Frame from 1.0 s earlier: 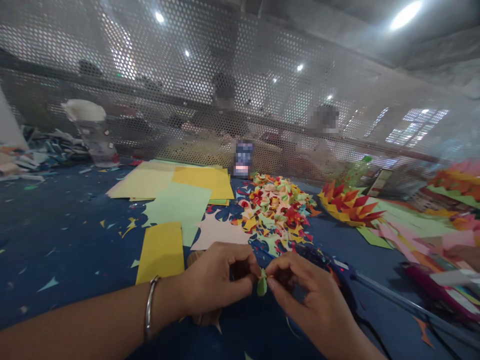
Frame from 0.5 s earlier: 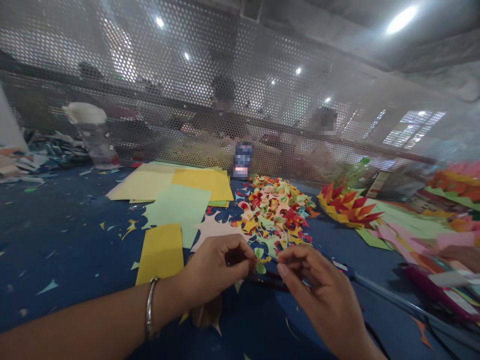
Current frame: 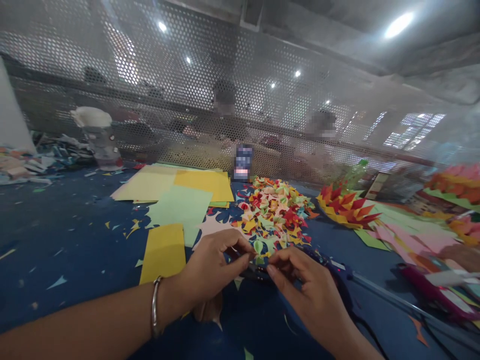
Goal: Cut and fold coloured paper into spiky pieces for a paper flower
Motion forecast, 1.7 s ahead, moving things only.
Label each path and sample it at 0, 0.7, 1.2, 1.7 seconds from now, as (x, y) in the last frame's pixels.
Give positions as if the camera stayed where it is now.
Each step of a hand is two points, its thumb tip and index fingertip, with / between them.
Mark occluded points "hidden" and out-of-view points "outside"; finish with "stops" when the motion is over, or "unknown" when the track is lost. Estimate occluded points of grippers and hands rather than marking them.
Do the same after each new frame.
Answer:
left hand: (247, 254)/(252, 257) (258, 214)/(256, 216) (269, 200)/(269, 200) (192, 222)/(194, 224)
right hand: (273, 268)/(271, 268) (277, 322)/(272, 327) unknown

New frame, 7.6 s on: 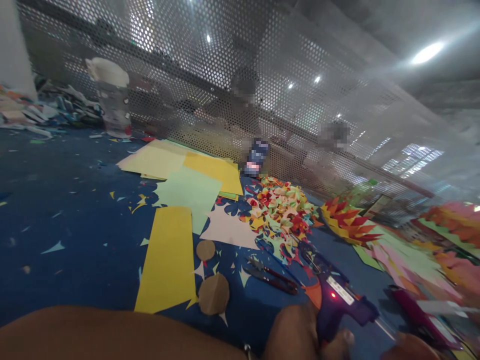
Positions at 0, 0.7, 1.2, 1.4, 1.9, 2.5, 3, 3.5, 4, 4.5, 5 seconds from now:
dark blue glue gun: (335, 296) (326, 287) (323, 284) (336, 289) (346, 273) (341, 279) stops
large brown cardboard disc: (214, 294) (214, 294) (214, 294) (214, 294) (214, 294) (214, 294) (214, 294) (235, 290) (243, 287) (242, 285) (260, 261)
pale pink paper sheet: (229, 228) (229, 228) (229, 228) (229, 228) (229, 228) (229, 228) (229, 228) (229, 228) (229, 228) (232, 229) (238, 222)
yellow rectangular paper strip: (169, 260) (169, 260) (169, 260) (169, 260) (169, 260) (169, 260) (169, 260) (170, 259) (175, 270) (180, 284) (180, 284)
left hand: (349, 342)/(337, 344) (353, 341)/(344, 322) (344, 351)/(336, 299) outside/(360, 325) outside (214, 250)/(212, 259) (218, 305)/(226, 289) (181, 221)/(172, 207) (188, 213)/(186, 203) (223, 223)/(212, 220) (239, 202)/(238, 202)

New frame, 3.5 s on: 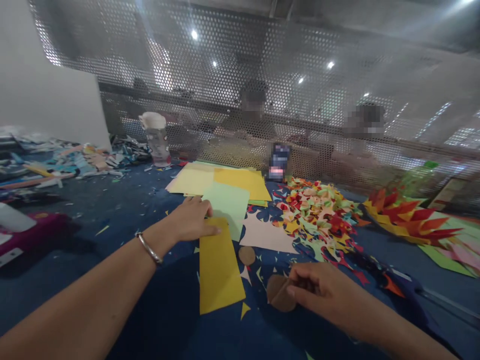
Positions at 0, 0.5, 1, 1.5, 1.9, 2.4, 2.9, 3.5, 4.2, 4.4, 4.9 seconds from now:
large brown cardboard disc: (281, 292) (289, 289) (288, 287) (302, 262) (302, 257) (300, 255) (299, 265) (303, 267) (284, 222) stops
pale pink paper sheet: (266, 235) (266, 235) (268, 234) (273, 227) (289, 232) (296, 225) (301, 226) (305, 228) (275, 194) (275, 193) (273, 190)
dark thread snips: hidden hidden hidden hidden hidden hidden hidden hidden (303, 270) (304, 268) (316, 261)
yellow rectangular paper strip: (219, 263) (225, 273) (237, 285) stops
left hand: (221, 229)/(212, 218) (226, 222)/(223, 214) (258, 229)/(248, 227) (271, 207)/(270, 208) (292, 214)/(289, 210) (301, 229)/(302, 241) (309, 240)/(310, 253) (310, 275)/(316, 267) (291, 223)/(291, 227) (292, 222)/(291, 223) (290, 219)/(287, 220)
right hand: (289, 288)/(294, 302) (296, 286)/(306, 300) (297, 285)/(303, 297) (309, 258)/(307, 260) (307, 253)/(306, 254) (309, 250)/(305, 252) (304, 256)/(303, 260) (304, 255)/(306, 244) (314, 278)/(318, 276) (318, 282)/(321, 279) (311, 263)/(317, 273)

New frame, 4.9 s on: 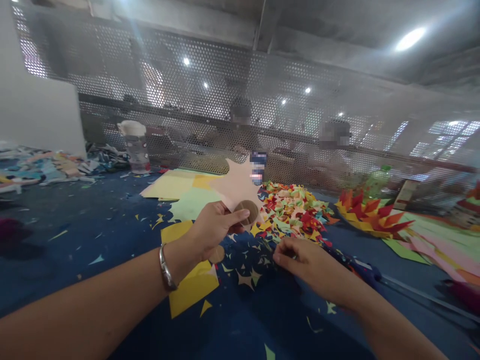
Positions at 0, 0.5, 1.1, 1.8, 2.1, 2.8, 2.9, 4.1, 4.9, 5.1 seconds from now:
large brown cardboard disc: (246, 213) (252, 217) (255, 218) (260, 234) (259, 228) (257, 217) (261, 220) (267, 227) (263, 226) (263, 228)
pale pink paper sheet: (239, 186) (242, 188) (243, 193) (252, 205) (248, 199) (240, 191) (243, 192) (253, 194) (263, 191) (265, 191)
dark thread snips: (281, 254) (278, 236) (288, 218) (279, 234) (286, 228) (282, 224) stops
left hand: (252, 212)/(253, 215) (259, 216)/(259, 219) (262, 216)/(262, 218) (275, 234)/(276, 234) (267, 226)/(267, 227) (265, 216)/(267, 220) (267, 218)/(270, 222) (272, 224)/(274, 235) (270, 224)/(272, 223) (271, 225)/(276, 225)
right hand: (275, 255)/(280, 265) (276, 234)/(279, 243) (288, 222)/(282, 215) (268, 246)/(270, 224) (277, 234)/(277, 222) (285, 225)/(279, 241) (284, 225)/(278, 242) (284, 225)/(288, 249) stops

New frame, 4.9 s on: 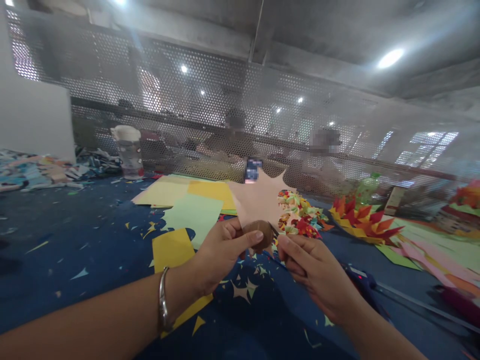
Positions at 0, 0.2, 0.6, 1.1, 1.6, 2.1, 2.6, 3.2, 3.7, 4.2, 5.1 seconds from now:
large brown cardboard disc: (259, 235) (259, 237) (258, 239) (257, 238) (257, 238) (255, 239) (254, 239) (254, 238) (238, 227) (252, 232) (259, 245)
pale pink paper sheet: (259, 199) (261, 200) (264, 203) (270, 204) (277, 208) (283, 217) (285, 221) (287, 221) (260, 209) (272, 216) (284, 222)
left hand: (266, 233)/(269, 231) (267, 234)/(272, 234) (267, 237)/(270, 240) (264, 238)/(268, 240) (266, 238)/(269, 240) (263, 243)/(265, 244) (262, 241)/(265, 244) (266, 241)/(266, 246) (247, 230)/(248, 232) (261, 238)/(264, 232) (267, 253)/(268, 252)

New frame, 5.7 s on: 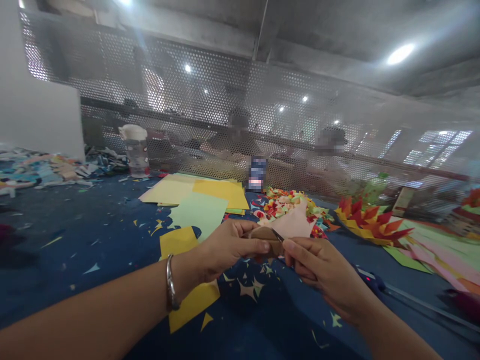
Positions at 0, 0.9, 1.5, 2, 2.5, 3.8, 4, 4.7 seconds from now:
large brown cardboard disc: (265, 242) (265, 245) (263, 246) (269, 251) (273, 244) (270, 237) (269, 237) (269, 255)
dark thread snips: (281, 238) (281, 241) (280, 239) (288, 237) (297, 238) (288, 236) (287, 235) (290, 242)
left hand: (275, 249)/(275, 251) (272, 254)/(272, 246) (269, 256)/(276, 254) (280, 265)/(273, 251) (278, 238)/(281, 236) (278, 234)/(281, 240) (276, 235)/(279, 240) (283, 255)/(274, 248)
right hand: (285, 240)/(292, 267) (283, 241)/(291, 267) (283, 243)/(291, 269) (281, 246)/(284, 253) (285, 240)/(285, 247) (290, 236)/(294, 264) (289, 237)/(295, 265) (279, 246)/(283, 255)

